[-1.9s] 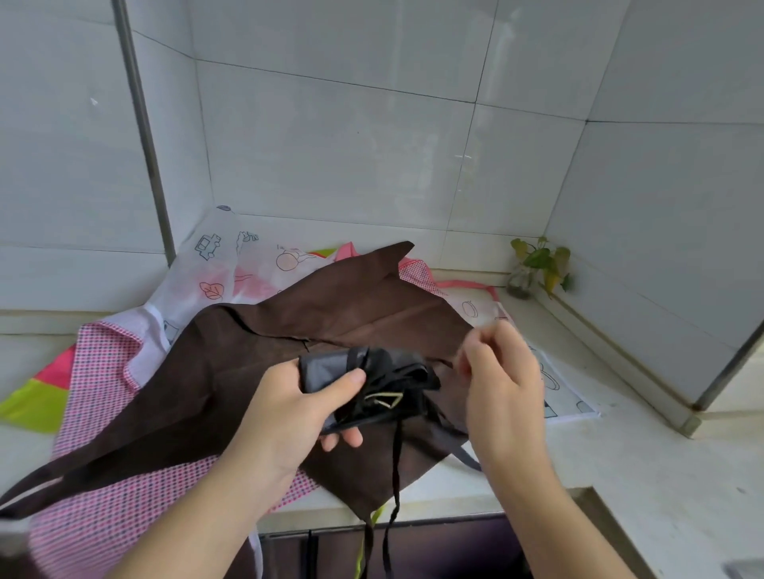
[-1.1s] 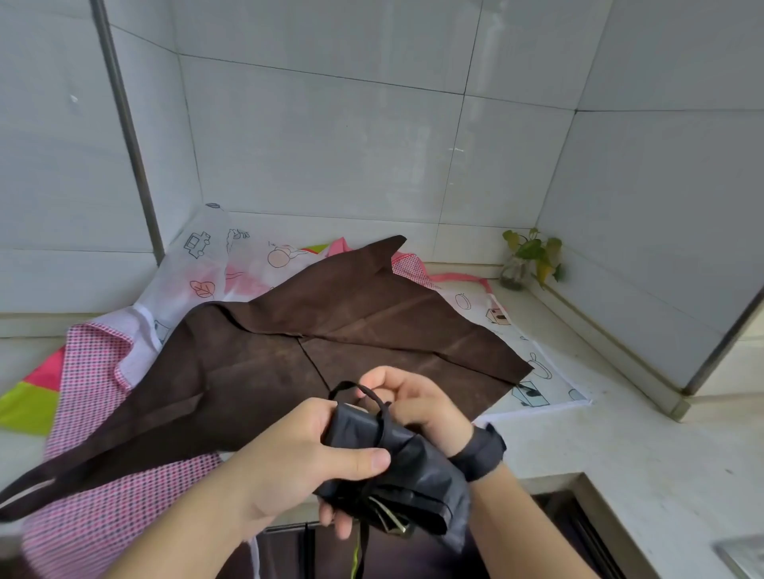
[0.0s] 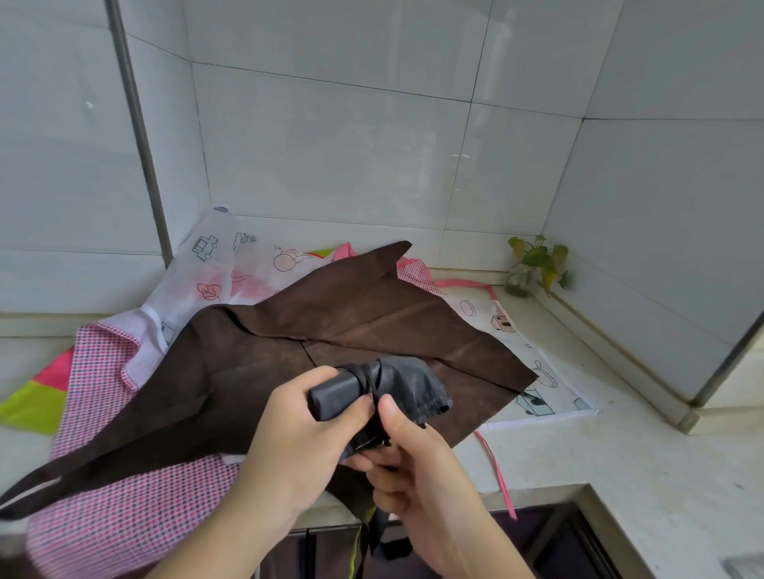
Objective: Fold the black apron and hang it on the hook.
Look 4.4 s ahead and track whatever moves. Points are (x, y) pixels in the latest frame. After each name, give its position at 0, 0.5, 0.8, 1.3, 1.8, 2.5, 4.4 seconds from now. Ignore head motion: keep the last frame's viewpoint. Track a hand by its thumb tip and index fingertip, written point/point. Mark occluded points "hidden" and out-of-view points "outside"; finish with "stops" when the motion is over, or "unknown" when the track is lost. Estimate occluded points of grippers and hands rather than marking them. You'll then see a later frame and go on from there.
black apron: (380, 394) (382, 414) (382, 410) (380, 396) (358, 435) (364, 441) (346, 431)
left hand: (367, 397)/(371, 392) (322, 375)/(352, 349) (338, 442)/(342, 460) (419, 456)/(418, 486) (339, 358)/(351, 382) (339, 371)/(344, 433) (345, 396)/(362, 439)
right hand: (371, 404)/(362, 435) (381, 417)/(420, 436) (386, 408)/(419, 439) (376, 407)/(391, 436) (359, 433)/(384, 467) (371, 432)/(387, 458) (368, 450)/(356, 474)

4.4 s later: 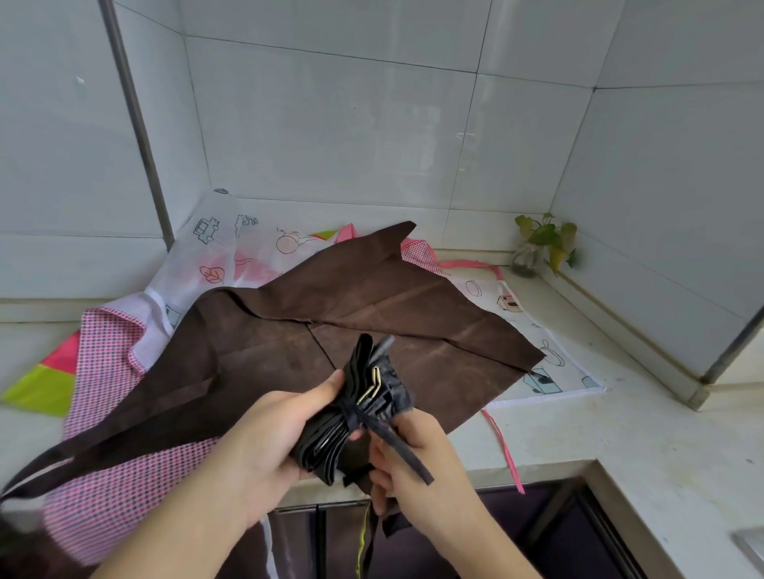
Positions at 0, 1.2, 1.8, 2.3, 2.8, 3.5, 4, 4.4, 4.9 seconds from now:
black apron: (353, 408) (338, 426) (312, 436) (307, 447) (303, 440) stops
left hand: (352, 374)/(369, 417) (324, 366)/(322, 381) (303, 399)/(300, 412) (294, 414)/(309, 420) (287, 411)/(300, 416) (291, 426)/(299, 416) (291, 427)/(297, 415) (285, 420)/(293, 417) (292, 430)/(293, 421)
right hand: (375, 428)/(364, 451) (333, 372)/(350, 399) (323, 410)/(318, 403) (308, 414)/(296, 414) (313, 403)/(302, 409) (305, 425)/(300, 409) (315, 413)/(290, 403) (317, 418)/(306, 410) (321, 424)/(288, 413)

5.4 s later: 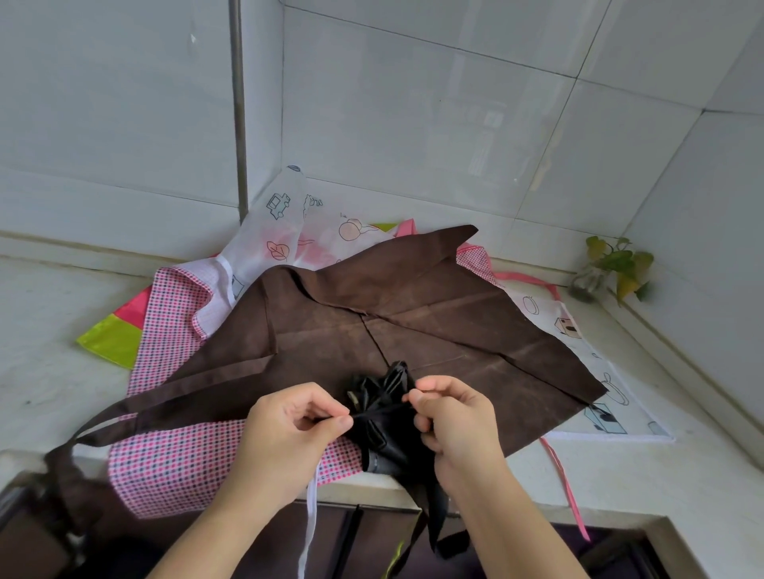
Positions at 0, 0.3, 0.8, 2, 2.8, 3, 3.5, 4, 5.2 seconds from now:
black apron: (389, 427) (405, 423) (399, 431) (398, 438) (398, 452) (397, 455) (398, 449) (394, 449) (393, 454)
left hand: (345, 423)/(348, 421) (341, 414)/(344, 411) (365, 411)/(375, 411) (380, 422)/(391, 422) (402, 418)/(412, 432) (402, 424)/(402, 439) (393, 411)/(402, 425) (391, 415)/(395, 432) (384, 420)/(389, 438)
right hand: (413, 403)/(416, 390) (441, 406)/(448, 391) (430, 410)/(415, 418) (417, 413)/(419, 422) (422, 417)/(413, 415) (413, 415)/(410, 414) (409, 422)/(404, 415) (408, 421)/(403, 425) (410, 423)/(398, 425)

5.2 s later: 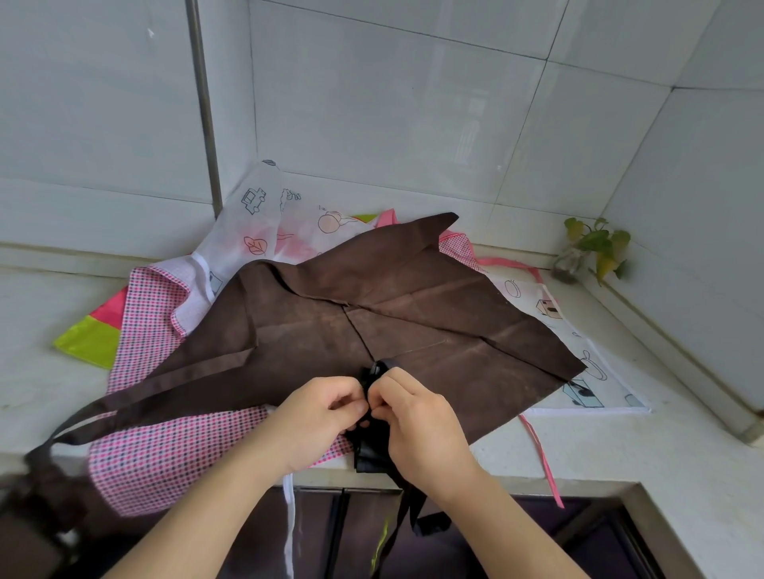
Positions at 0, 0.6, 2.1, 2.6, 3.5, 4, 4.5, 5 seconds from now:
black apron: (371, 437) (374, 436) (377, 436) (372, 442) (382, 419) (391, 422) (385, 424) (399, 419)
left hand: (362, 405)/(366, 421) (361, 398)/(371, 413) (361, 409)/(379, 412) (360, 408)/(381, 399) (330, 383)/(343, 382) (339, 373)/(349, 376) (358, 387)/(363, 378) (400, 420)/(373, 386)
right hand: (388, 406)/(375, 409) (377, 410)/(375, 403) (377, 395)/(377, 394) (374, 413)/(374, 392) (415, 399)/(412, 401) (424, 395)/(424, 398) (416, 400)/(415, 389) (418, 410)/(417, 402)

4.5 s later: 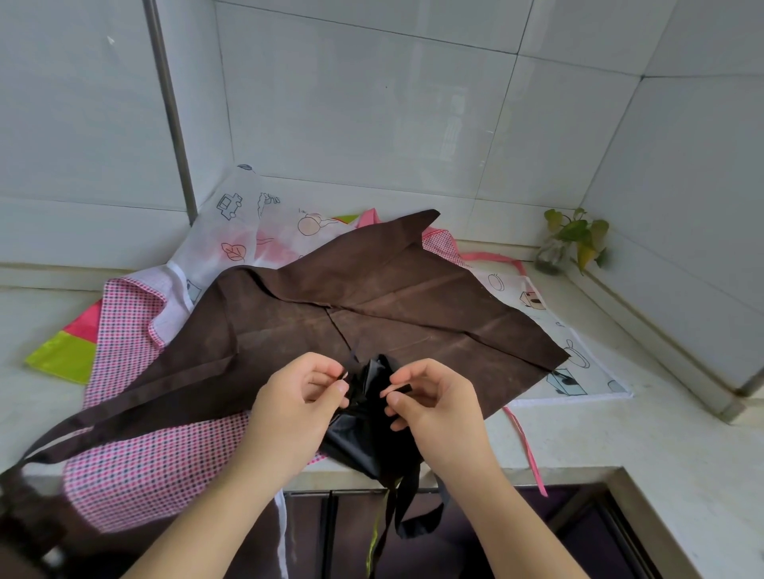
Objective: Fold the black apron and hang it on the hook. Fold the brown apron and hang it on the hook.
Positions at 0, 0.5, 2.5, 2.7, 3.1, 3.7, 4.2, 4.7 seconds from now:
black apron: (368, 424) (381, 418) outside outside outside outside hidden hidden
left hand: (339, 388)/(343, 379) (382, 419)/(354, 386) outside outside outside outside (380, 374)/(393, 372) (336, 429)/(335, 388)

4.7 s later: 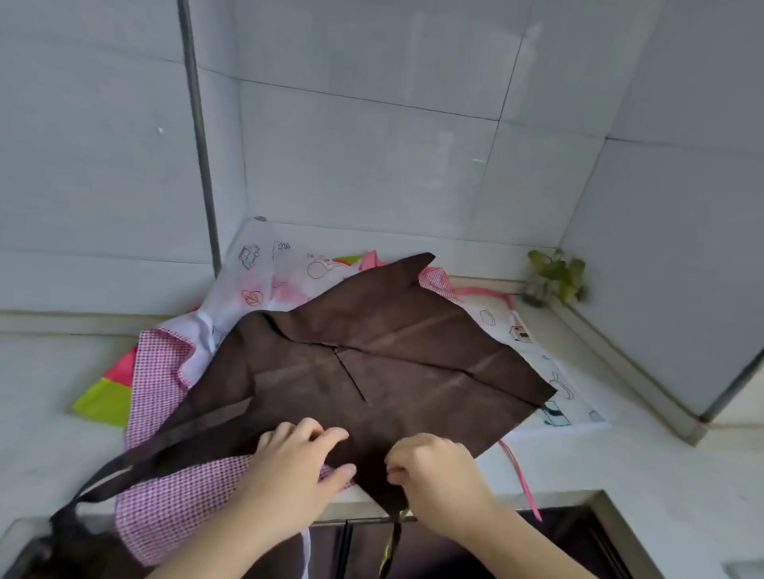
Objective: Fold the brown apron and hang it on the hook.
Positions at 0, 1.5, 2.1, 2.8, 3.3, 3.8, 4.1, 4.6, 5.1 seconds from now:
brown apron: (346, 370) (388, 274) (398, 319) (409, 347) (432, 108) (366, 422) (378, 429) (376, 424) (357, 427)
left hand: (356, 461)/(352, 424) (291, 241)/(326, 261) (330, 227)/(315, 232) (354, 241)/(378, 249) outside (294, 491)/(339, 496) unknown
right hand: (394, 474)/(393, 470) (543, 248)/(520, 256) (546, 221)/(549, 222) (511, 274)/(515, 259) outside unknown

